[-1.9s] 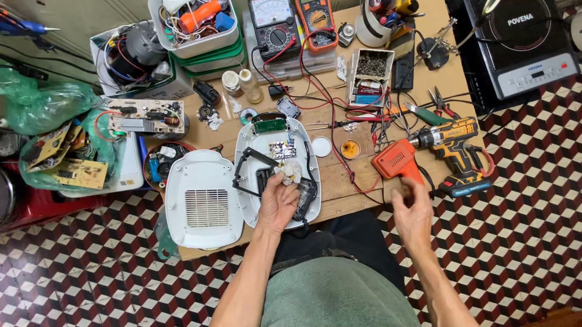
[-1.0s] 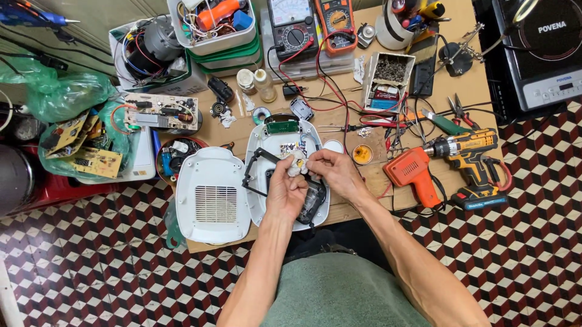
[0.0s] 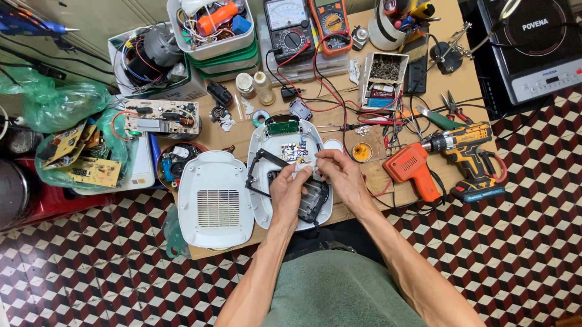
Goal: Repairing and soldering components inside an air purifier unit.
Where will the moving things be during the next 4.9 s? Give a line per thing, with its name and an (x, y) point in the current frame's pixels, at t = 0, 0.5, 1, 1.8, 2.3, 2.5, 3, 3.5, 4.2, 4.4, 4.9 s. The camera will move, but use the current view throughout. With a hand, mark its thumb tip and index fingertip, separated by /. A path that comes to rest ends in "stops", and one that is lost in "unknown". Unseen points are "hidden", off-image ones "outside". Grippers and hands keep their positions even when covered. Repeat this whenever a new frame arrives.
small crumpled white piece with yellow spot: (305, 167) (304, 171) (302, 172) (304, 173) (304, 176) (305, 177) (307, 180) (307, 179) (308, 184) (310, 182) (312, 180)
left hand: (307, 169)/(307, 165) (308, 172)/(308, 167) (307, 177)/(307, 169) (310, 178)/(307, 170) (311, 180)/(308, 171) (312, 182)/(306, 172) (309, 182)/(303, 172) (309, 184)/(305, 172) (312, 189)/(307, 176) (316, 189)/(310, 179) (317, 185)/(315, 177)
right hand: (321, 162)/(318, 156) (315, 167)/(315, 168) (313, 171)/(314, 172) (316, 172)/(311, 168) (316, 174)/(314, 169) (318, 175)/(316, 170) (317, 177)/(315, 171) (322, 168)/(316, 168) (314, 170)/(312, 170) (314, 169)/(311, 169) (328, 176)/(321, 175)

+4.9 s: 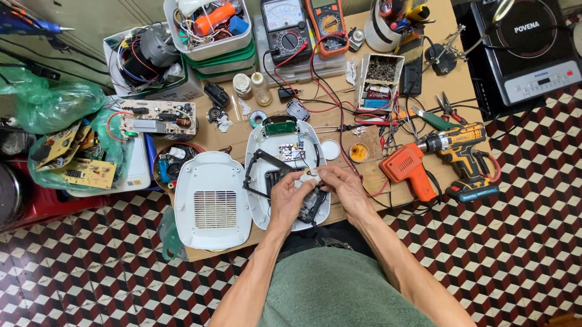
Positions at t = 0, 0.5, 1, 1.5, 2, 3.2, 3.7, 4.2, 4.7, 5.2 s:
small crumpled white piece with yellow spot: (307, 178) (307, 174) (308, 170) (307, 162) (305, 167) (273, 156) (274, 160) (273, 160) (277, 161) (278, 159)
black module with metal fins: (311, 202) (311, 202) (311, 202) (311, 202) (311, 202) (298, 194) (299, 195) (299, 194) (300, 192) (302, 188)
black rectangular plastic frame: (265, 175) (265, 175) (265, 175) (265, 175) (265, 175) (257, 165) (255, 164) (253, 163) (256, 160) (257, 158)
left hand: (313, 182)/(311, 175) (312, 179)/(312, 174) (308, 174)/(311, 171) (311, 167)/(307, 160) (311, 170)/(307, 160) (269, 154)/(270, 155) (266, 157)/(265, 159) (266, 158)/(264, 161) (270, 158)/(270, 160) (271, 157)/(271, 158)
right hand: (323, 174)/(316, 173) (318, 172)/(316, 157) (319, 171)/(316, 156) (327, 180)/(333, 152) (320, 187)/(317, 155) (349, 179)/(351, 156) (325, 198)/(322, 191) (327, 196)/(323, 187) (316, 196)/(319, 180) (325, 211)/(319, 209)

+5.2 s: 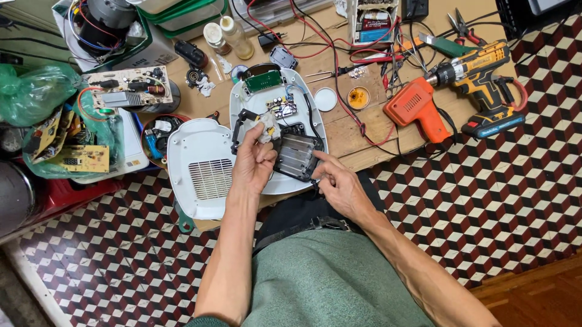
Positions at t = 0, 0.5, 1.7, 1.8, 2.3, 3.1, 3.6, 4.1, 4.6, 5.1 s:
black module with metal fins: (297, 157) (300, 152) (299, 154) (298, 154) (299, 155) (300, 153) (296, 148) (289, 142) stops
right hand: (325, 178)/(319, 177) (318, 194)/(306, 177) (318, 192)/(309, 179) (318, 192)/(309, 181) (316, 197)/(306, 184) (331, 183)/(322, 165) (325, 173)/(318, 157) (310, 168)/(301, 152) stops

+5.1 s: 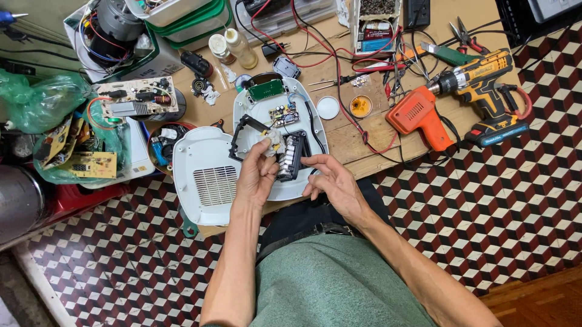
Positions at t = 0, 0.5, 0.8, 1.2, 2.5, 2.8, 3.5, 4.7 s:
small crumpled white piece with yellow spot: (275, 142) (275, 141) (275, 143) (276, 144) (292, 153) (296, 159) (294, 162) (294, 148)
black module with metal fins: (291, 156) (291, 157) (291, 157) (291, 158) (298, 167) (298, 171) (289, 179) (289, 179)
black rectangular plastic frame: (249, 138) (248, 138) (247, 138) (248, 139) (251, 145) (249, 149) stops
left hand: (264, 141)/(266, 143) (266, 142)/(269, 143) (268, 142)/(268, 143) (271, 143)/(271, 149) (292, 156)/(292, 148) (296, 162)/(297, 153) (298, 167)/(299, 157) (294, 148)/(294, 147)
right hand: (313, 177)/(304, 163) (314, 178)/(306, 164) (314, 178)/(307, 164) (314, 178)/(307, 164) (331, 170)/(326, 161) (326, 159)/(327, 156) (296, 153)/(301, 144) (302, 152)/(303, 150)

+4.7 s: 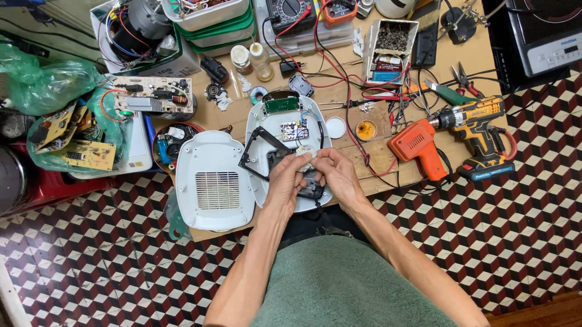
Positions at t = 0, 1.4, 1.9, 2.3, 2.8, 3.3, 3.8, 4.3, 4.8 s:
left hand: (307, 156)/(305, 156) (302, 151)/(301, 153) (304, 150)/(303, 152) (308, 149)/(307, 151) (314, 152)/(315, 150) (309, 156)/(309, 147) (307, 156)/(308, 150) stops
right hand: (313, 162)/(313, 160) (329, 164)/(326, 152) (319, 176)/(309, 161) (331, 177)/(327, 163) (331, 154)/(330, 151) (324, 149)/(317, 147) (318, 151)/(312, 144) (318, 150)/(313, 146) (317, 145)/(317, 147)

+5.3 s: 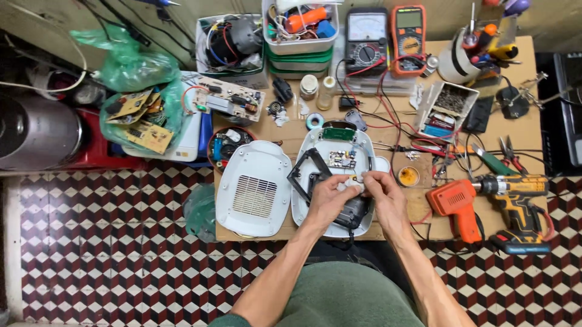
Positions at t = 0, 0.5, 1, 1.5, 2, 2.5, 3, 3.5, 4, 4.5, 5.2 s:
small crumpled white piece with yellow spot: (353, 183) (348, 190) (355, 185) (355, 188) (356, 188) (356, 188) (359, 188) (359, 190) (359, 189) (356, 189) (339, 179)
left hand: (356, 188)/(353, 178) (358, 196)/(357, 186) (362, 190)/(360, 185) (359, 192)/(356, 185) (362, 193)/(359, 183) (362, 193)/(360, 186) (366, 195)/(364, 187) (365, 195)/(362, 187) (361, 195)/(358, 186) (355, 194)/(353, 186) (345, 182)/(340, 178)
right hand: (367, 180)/(362, 177) (359, 183)/(358, 178) (365, 186)/(360, 181) (369, 190)/(362, 179) (368, 190)/(364, 176) (369, 192)/(365, 177) (371, 192)/(367, 179) (372, 194)/(367, 182) (374, 190)/(367, 180) (369, 186)/(365, 189) (371, 216)/(366, 223)

